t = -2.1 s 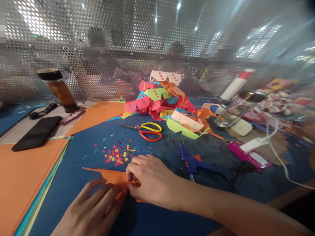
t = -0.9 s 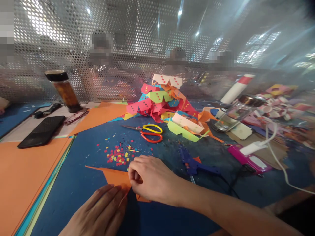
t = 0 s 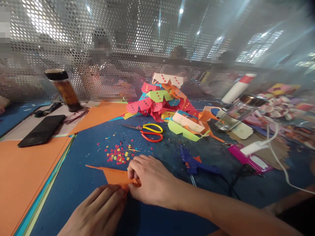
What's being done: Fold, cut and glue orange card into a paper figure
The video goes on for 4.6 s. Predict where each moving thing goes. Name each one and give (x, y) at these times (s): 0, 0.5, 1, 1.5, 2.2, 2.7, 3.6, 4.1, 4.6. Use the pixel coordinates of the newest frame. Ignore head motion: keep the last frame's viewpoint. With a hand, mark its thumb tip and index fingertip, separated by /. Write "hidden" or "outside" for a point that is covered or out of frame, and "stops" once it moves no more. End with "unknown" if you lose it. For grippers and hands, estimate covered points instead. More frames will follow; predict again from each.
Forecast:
orange folded paper glasses: (125, 181) (129, 182) (128, 182) (128, 183) (128, 182) (126, 181) (131, 184) (124, 164) (143, 151)
left hand: (117, 211)/(127, 201) (115, 207)/(128, 203) (133, 214)/(138, 194) (135, 225)/(136, 195) unknown
right hand: (132, 186)/(133, 180) (136, 178)/(134, 179) (136, 182)/(134, 180) (136, 178)/(134, 179) (136, 180)/(134, 180) (133, 182)/(134, 179) (139, 176)/(141, 175) (144, 148)/(144, 142) (149, 130)/(149, 138)

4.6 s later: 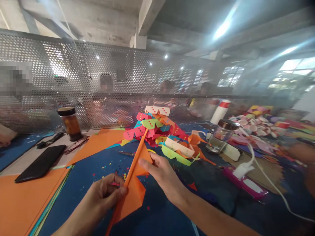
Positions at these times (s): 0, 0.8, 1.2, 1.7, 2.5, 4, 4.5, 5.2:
orange folded paper glasses: (134, 178) (138, 193) (136, 195) (135, 198) (133, 204) (133, 203) (133, 206) (133, 203)
left hand: (129, 185)/(123, 194) (143, 175)/(133, 182) (141, 171)/(134, 180) (140, 171)/(131, 181) (136, 171)/(130, 179) (142, 179)/(133, 189) (143, 182)/(133, 191) (142, 183)/(131, 190)
right hand: (139, 158)/(140, 165) (135, 165)/(138, 170) (134, 167)/(138, 172) (134, 168)/(137, 172) (139, 172)/(131, 170) (136, 167)/(139, 173) (133, 171)/(140, 176) (134, 169)/(138, 176)

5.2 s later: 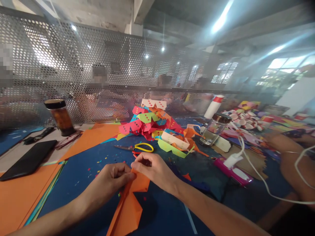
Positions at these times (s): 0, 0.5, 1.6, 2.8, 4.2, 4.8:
orange folded paper glasses: (131, 195) (131, 193) (134, 188) (135, 186) (123, 154) (124, 151)
left hand: (140, 176)/(129, 183) (141, 177)/(131, 184) (141, 182)/(134, 184) (141, 187)/(139, 183) (125, 152)/(123, 154) (126, 152)/(122, 154)
right hand: (131, 163)/(135, 169) (133, 158)/(142, 169) (136, 155)/(141, 165) (137, 153)/(141, 163) (128, 181)/(125, 178) (129, 180)/(126, 176)

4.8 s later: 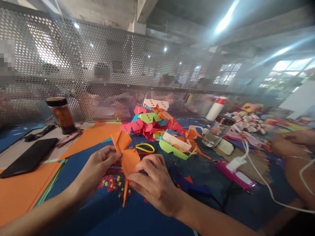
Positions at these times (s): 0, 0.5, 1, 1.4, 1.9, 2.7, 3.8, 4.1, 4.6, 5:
left hand: (127, 153)/(123, 155) (126, 153)/(123, 154) (131, 160)/(131, 157) (136, 163)/(135, 155) (133, 160)/(130, 156) (128, 155)/(128, 150) (128, 156)/(127, 153) (128, 157)/(126, 154) (128, 156)/(127, 154) (127, 155)/(127, 151)
right hand: (130, 182)/(127, 177) (128, 177)/(129, 178) (130, 172)/(132, 177) (132, 171)/(133, 177) (131, 170)/(134, 174) (132, 168)/(132, 169) (131, 169)/(129, 169) stops

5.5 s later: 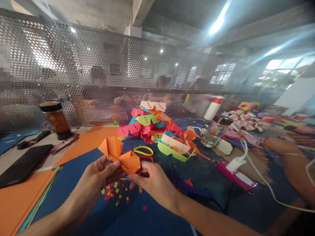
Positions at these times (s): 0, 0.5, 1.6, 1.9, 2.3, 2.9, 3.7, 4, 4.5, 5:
left hand: (124, 161)/(123, 159) (124, 162)/(124, 160) (119, 155)/(120, 157) (119, 155)/(121, 157) (117, 154)/(118, 156) (117, 155)/(118, 155) (123, 161)/(124, 155) (125, 164)/(128, 154) (124, 161)/(123, 163) (125, 162)/(124, 165)
right hand: (128, 177)/(127, 176) (128, 177)/(129, 178) (130, 175)/(127, 171) (130, 173)/(129, 171) (131, 172)/(128, 170) (129, 173)/(128, 173) (131, 171)/(130, 168) (131, 170)/(131, 168) (130, 173)/(130, 172) (130, 175)/(130, 175)

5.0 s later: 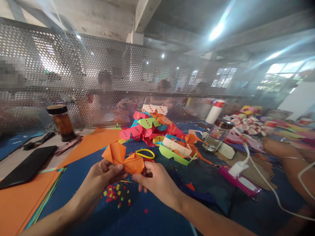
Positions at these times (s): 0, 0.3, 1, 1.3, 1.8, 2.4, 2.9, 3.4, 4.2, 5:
orange folded paper glasses: (124, 160) (124, 160) (124, 160) (124, 160) (124, 160) (124, 160) (127, 165) (132, 177) (131, 191) (128, 193)
left hand: (128, 164)/(126, 167) (127, 164)/(129, 162) (126, 165)/(128, 162) (127, 165)/(129, 162) (126, 164)/(125, 166) (126, 164)/(126, 159) (130, 169)/(126, 167) (133, 177)/(134, 169) (136, 189)/(133, 190) (134, 180)/(129, 189)
right hand: (132, 177)/(132, 177) (132, 177)/(132, 177) (131, 174)/(131, 178) (132, 172)/(135, 181) (131, 174)/(132, 180) (134, 167)/(135, 184) (139, 161)/(139, 171) (136, 167)/(137, 168) (137, 165)/(139, 168) (134, 170)/(137, 176)

